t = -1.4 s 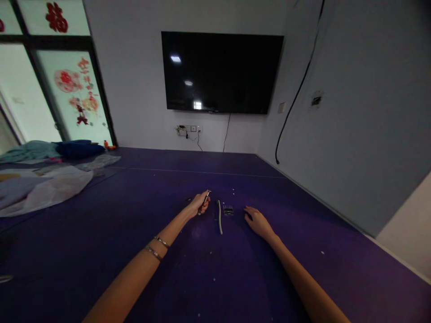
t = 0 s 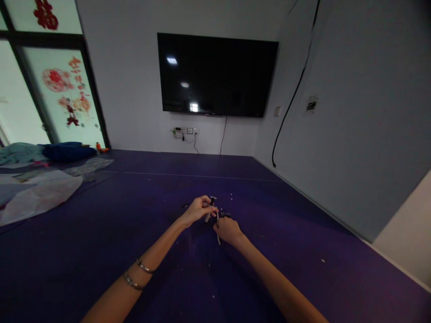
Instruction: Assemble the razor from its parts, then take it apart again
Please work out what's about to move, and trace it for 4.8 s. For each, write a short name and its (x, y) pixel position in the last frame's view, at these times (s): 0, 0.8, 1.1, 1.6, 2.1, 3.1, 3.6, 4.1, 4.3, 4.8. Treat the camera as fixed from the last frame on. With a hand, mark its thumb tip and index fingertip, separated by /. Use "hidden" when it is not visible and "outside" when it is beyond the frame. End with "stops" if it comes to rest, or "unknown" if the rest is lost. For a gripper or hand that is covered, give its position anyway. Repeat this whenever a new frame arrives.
slim white cleaning brush: (218, 228) (237, 196) (237, 200) stops
right hand: (216, 224)/(219, 227) (246, 202)/(239, 200) (247, 205)/(240, 200) (244, 205)/(236, 201) stops

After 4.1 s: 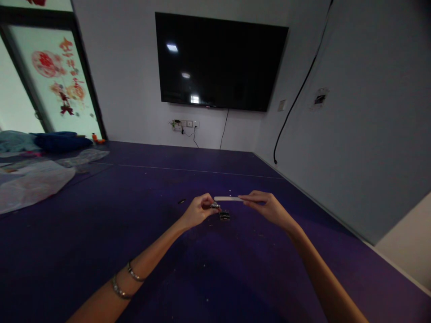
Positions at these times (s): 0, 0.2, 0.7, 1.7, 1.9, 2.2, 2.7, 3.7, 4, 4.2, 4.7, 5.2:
black and silver razor handle: (212, 205) (212, 207) (212, 205) (213, 205) (214, 206) (214, 207) (214, 206) (214, 208) (213, 208) (209, 207) (214, 207) (208, 194)
left hand: (220, 211)/(212, 207) (221, 212)/(213, 208) (220, 211)/(212, 207) (221, 212)/(215, 208) (223, 214)/(216, 209) (223, 215)/(217, 210) (222, 215)/(216, 210) (223, 215)/(216, 210) (223, 215)/(215, 210) (223, 214)/(216, 210) (221, 211)/(212, 208) (210, 196)/(214, 198)

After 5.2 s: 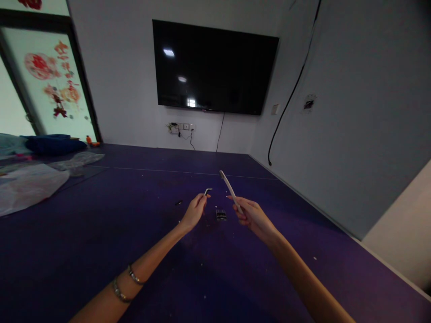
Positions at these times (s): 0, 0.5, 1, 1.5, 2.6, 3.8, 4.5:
black and silver razor handle: (205, 195) (207, 198) (208, 200) (208, 199) (208, 200) (210, 204) (211, 205)
slim white cleaning brush: (231, 191) (230, 211) (227, 217) (229, 219) (226, 218) stops
left hand: (207, 197)/(210, 198) (209, 202)/(211, 203) (210, 203)/(212, 205) (211, 204)/(212, 205) (211, 204)/(213, 205) (216, 207)/(215, 208) (217, 208)/(216, 209)
right hand: (236, 200)/(229, 199) (232, 218)/(229, 209) (230, 225)/(227, 213) (231, 226)/(228, 214) (229, 227)/(227, 213) (225, 229)/(226, 216) (225, 228)/(226, 215)

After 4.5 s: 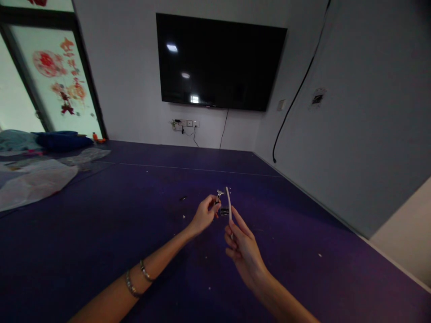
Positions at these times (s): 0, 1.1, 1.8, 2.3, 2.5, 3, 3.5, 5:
black and silver razor handle: (215, 200) (211, 198) (215, 201) (215, 201) (217, 203) (220, 212) (222, 214) (219, 209)
slim white cleaning brush: (230, 212) (246, 185) (238, 202) (238, 202) (240, 200) (238, 198) (236, 198) (242, 199)
left hand: (222, 204)/(220, 205) (215, 199)/(216, 197) (218, 203)/(220, 202) (219, 204)/(220, 203) (219, 204)/(222, 203) (224, 206)/(225, 207) (225, 205)/(227, 207) (224, 205)/(224, 206)
right hand: (230, 223)/(231, 210) (247, 192)/(244, 192) (244, 203)/(240, 205) (245, 204)/(241, 204) (246, 203)/(242, 203) (245, 200)/(241, 199) (243, 200)/(240, 200) (248, 201)/(244, 200)

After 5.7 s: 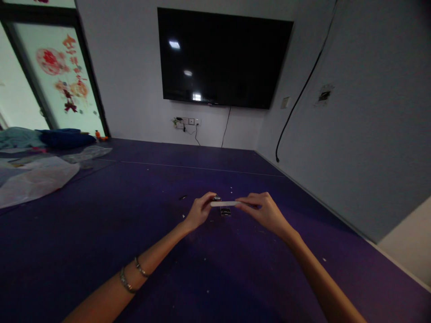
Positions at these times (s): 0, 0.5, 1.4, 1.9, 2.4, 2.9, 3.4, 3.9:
slim white cleaning brush: (232, 204) (235, 200) (237, 201) (221, 203) (218, 209) (219, 208) (223, 203) (220, 213)
right hand: (238, 204)/(234, 201) (241, 201)/(237, 200) (244, 203)/(240, 202) (221, 207)/(221, 211) (216, 215)/(214, 217) (218, 214)/(214, 216) (221, 213)/(219, 216) (221, 217)/(219, 219)

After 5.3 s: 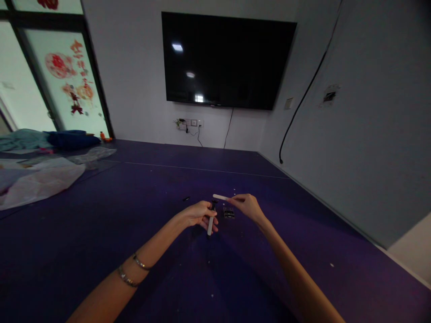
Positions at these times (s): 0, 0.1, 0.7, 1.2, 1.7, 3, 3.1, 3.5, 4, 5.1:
black and silver razor handle: (211, 219) (211, 219) (212, 218) (213, 216) (213, 217) (213, 211) (212, 209) (213, 213) stops
slim white cleaning brush: (227, 199) (227, 199) (230, 198) (228, 201) (229, 200) (237, 195) (237, 196) (227, 219) (223, 225) (225, 226)
left hand: (219, 216)/(215, 212) (219, 215)/(215, 212) (218, 215)/(216, 211) (219, 213)/(217, 210) (219, 213)/(217, 211) (219, 207)/(217, 204) (220, 205)/(217, 202) (221, 206)/(220, 203) stops
right hand: (229, 199)/(229, 204) (229, 200)/(228, 204) (231, 199)/(230, 203) (231, 200)/(230, 204) (232, 201)/(231, 205) (233, 192)/(231, 195) (234, 191)/(231, 193) (223, 208)/(222, 213) (221, 210)/(218, 214) (223, 215)/(221, 220)

